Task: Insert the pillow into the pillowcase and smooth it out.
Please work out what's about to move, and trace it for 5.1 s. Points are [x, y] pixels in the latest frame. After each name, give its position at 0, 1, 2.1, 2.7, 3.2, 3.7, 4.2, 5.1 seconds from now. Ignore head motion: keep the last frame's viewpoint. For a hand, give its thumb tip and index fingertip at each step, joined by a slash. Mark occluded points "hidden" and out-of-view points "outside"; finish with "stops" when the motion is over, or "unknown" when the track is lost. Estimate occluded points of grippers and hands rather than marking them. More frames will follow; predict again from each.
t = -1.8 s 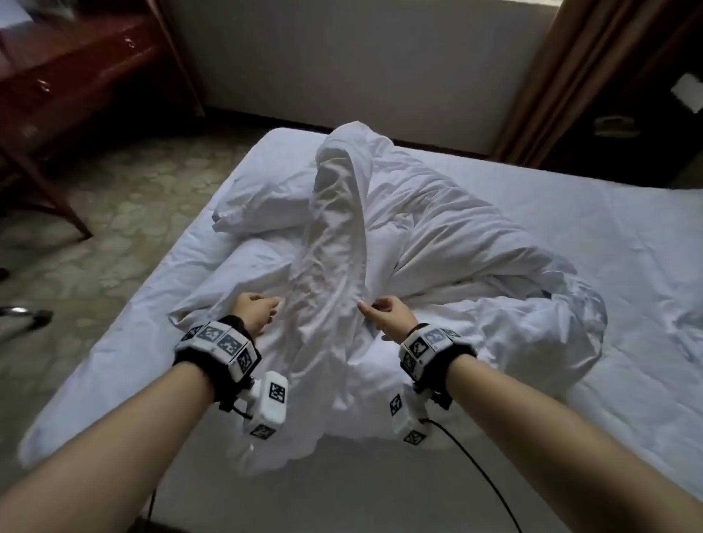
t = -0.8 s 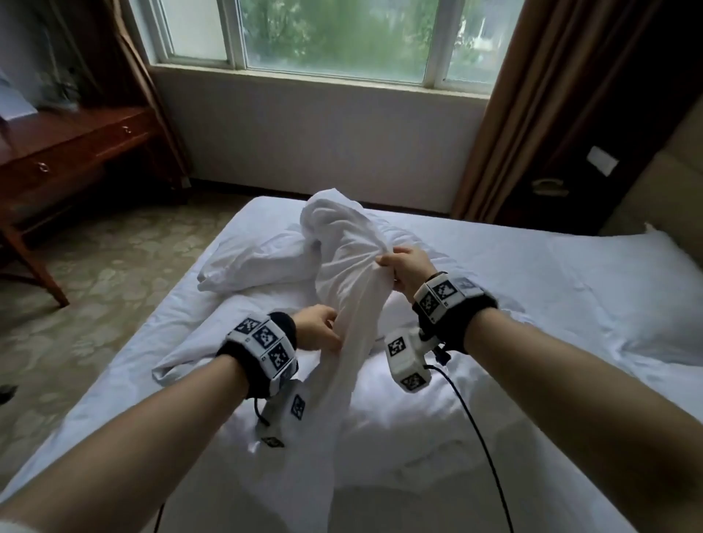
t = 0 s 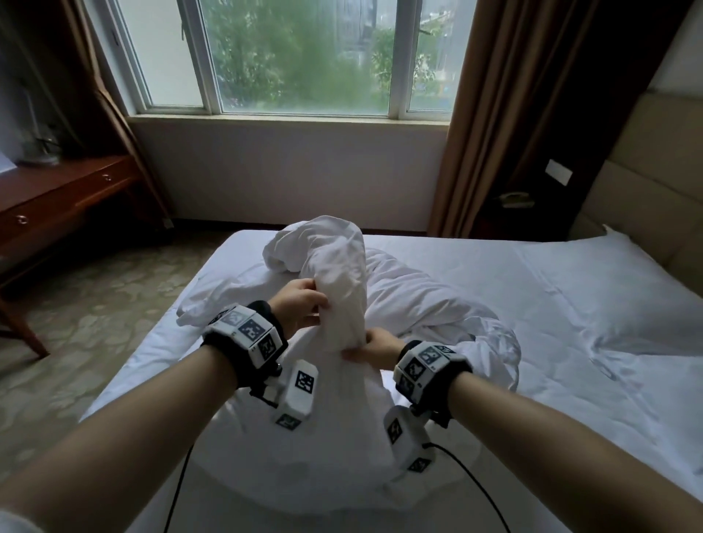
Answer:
white duvet: [341, 341] [435, 315] [484, 324] [404, 317] [389, 317] [426, 320] [403, 322] [374, 345]
left hand: [326, 307]/[339, 295] [398, 290]/[397, 290] [474, 307]/[467, 308] [396, 312]/[392, 315] [384, 324]/[381, 324] [423, 308]/[419, 311] [414, 363]/[396, 351] [364, 419]/[374, 414]
right hand: [342, 358]/[344, 347] [626, 285]/[624, 289] [647, 323]/[651, 330] [470, 300]/[492, 270] [486, 288]/[486, 290] [624, 284]/[627, 289] [468, 364]/[476, 325] [469, 409]/[432, 363]

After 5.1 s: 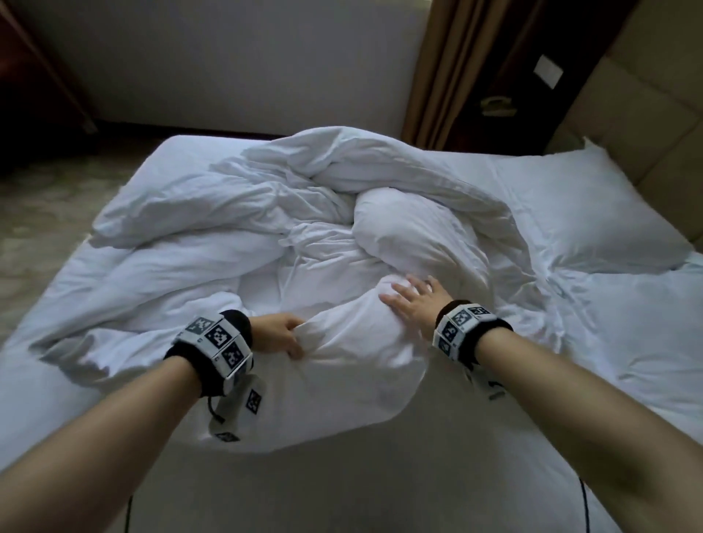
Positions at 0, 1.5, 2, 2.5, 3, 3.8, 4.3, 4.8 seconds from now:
white duvet: [313, 275] [304, 309] [312, 307] [297, 379] [309, 375] [372, 357] [442, 379] outside
left hand: [295, 360]/[312, 350] [245, 371]/[252, 366] [256, 370]/[262, 366] [290, 405]/[297, 395] [304, 427]/[310, 418] [338, 440]/[342, 435] [391, 398]/[387, 390] [571, 391]/[552, 337]
right hand: [418, 339]/[382, 292] [359, 336]/[396, 301] [370, 343]/[377, 339] [610, 523]/[623, 524] [540, 508]/[586, 485] [428, 418]/[421, 396] [586, 390]/[581, 379] outside

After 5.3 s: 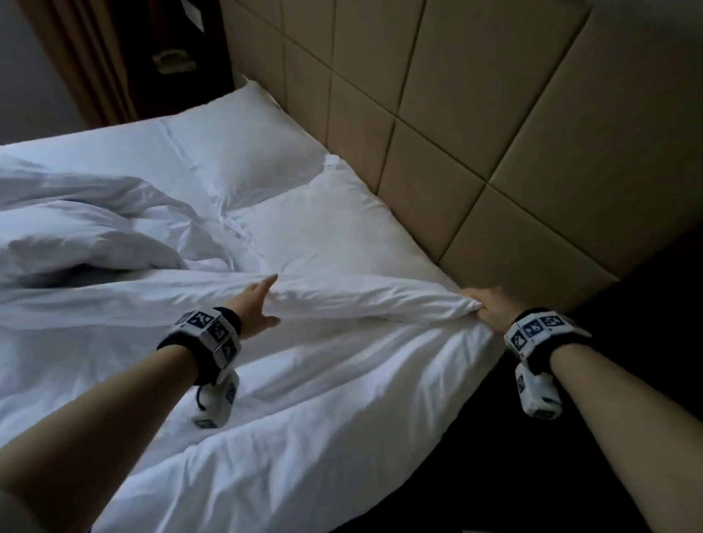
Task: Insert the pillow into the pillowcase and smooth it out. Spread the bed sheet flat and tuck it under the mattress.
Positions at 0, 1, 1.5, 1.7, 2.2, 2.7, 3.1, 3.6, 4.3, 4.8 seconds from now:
white duvet: [165, 324] [321, 255] [82, 354] [82, 354] [82, 354] [82, 354] [82, 354] outside outside outside
left hand: [278, 319]/[272, 272] [340, 188]/[344, 184] [302, 240]/[288, 220] [237, 269]/[219, 249] outside outside unknown
right hand: [469, 305]/[455, 301] [511, 325]/[503, 324] [422, 302]/[432, 294] [376, 308]/[384, 300] [113, 389]/[134, 363] outside outside outside outside unknown

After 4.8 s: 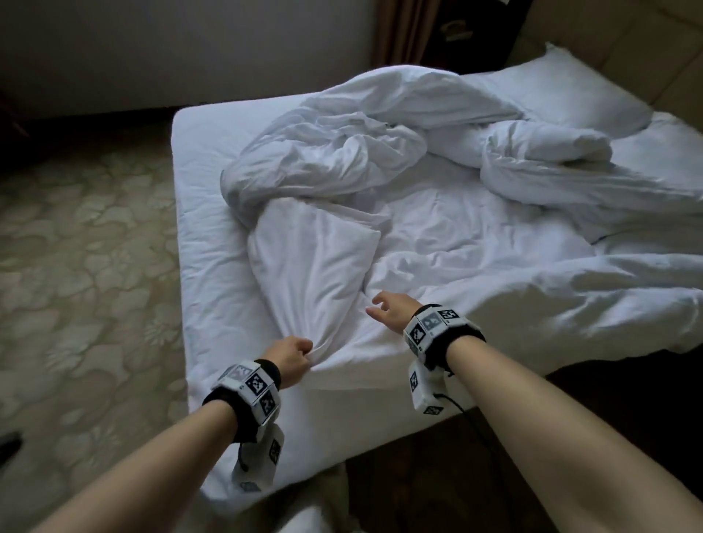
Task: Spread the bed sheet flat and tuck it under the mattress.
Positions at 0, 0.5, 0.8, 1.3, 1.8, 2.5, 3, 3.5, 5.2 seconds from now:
white duvet: [439, 220] [430, 233] [413, 231] [413, 231] [398, 232] [326, 247] [326, 266] [327, 276] [190, 411]
left hand: [301, 361]/[309, 367] [294, 395]/[292, 399] [249, 352]/[258, 348] [237, 307]/[242, 307] [238, 283]/[245, 282] [207, 307]/[223, 283] [202, 386]/[219, 343] [168, 436]/[186, 415] outside
right hand: [367, 309]/[375, 301] [353, 356]/[366, 349] [316, 350]/[334, 346] [341, 314]/[364, 316] [322, 311]/[328, 309] [198, 427]/[198, 426] [192, 495]/[181, 492] [235, 415]/[271, 421] outside

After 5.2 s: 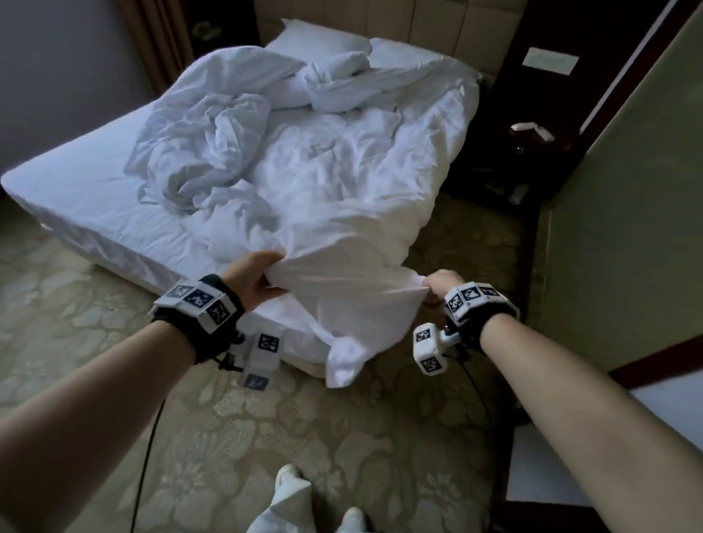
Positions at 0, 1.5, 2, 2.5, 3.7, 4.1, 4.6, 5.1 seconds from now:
white duvet: [319, 176] [347, 190] [332, 178] [336, 173] [319, 184] stops
left hand: [288, 255]/[291, 255] [341, 283]/[356, 285] [332, 248]/[356, 249] [338, 275]/[340, 274] [291, 281]/[272, 289] [245, 259]/[237, 269] [139, 202]/[145, 208] [123, 164]/[123, 162]
right hand: [420, 282]/[416, 288] [441, 335]/[436, 342] unknown

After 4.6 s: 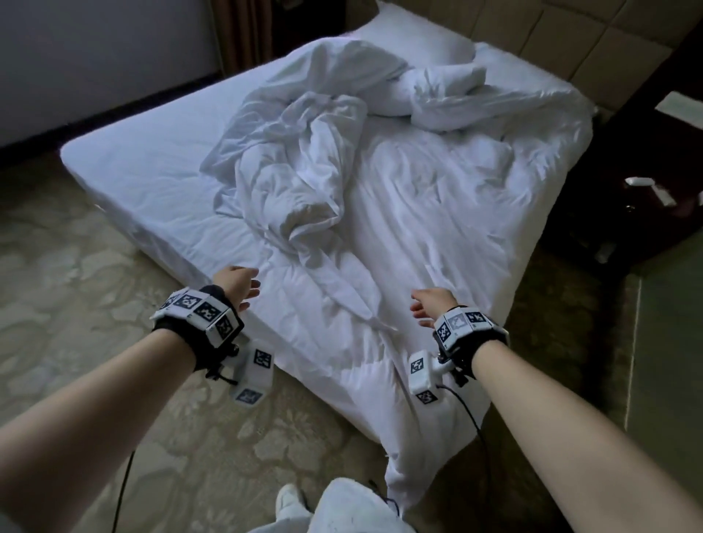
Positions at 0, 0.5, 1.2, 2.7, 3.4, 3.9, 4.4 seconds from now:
white duvet: [395, 198] [395, 198] [384, 212] [377, 204] [371, 179] [350, 190] [367, 202]
left hand: [257, 268]/[258, 271] [225, 191]/[226, 190] [223, 161]/[228, 165] [253, 136]/[252, 143] [162, 98]/[181, 94] [64, 88]/[81, 77] [102, 113]/[121, 114]
right hand: [412, 294]/[410, 301] [337, 205]/[341, 213] [312, 187]/[330, 190] [249, 141]/[257, 133] [250, 114]/[288, 146] [195, 111]/[202, 144] [236, 140]/[254, 176]

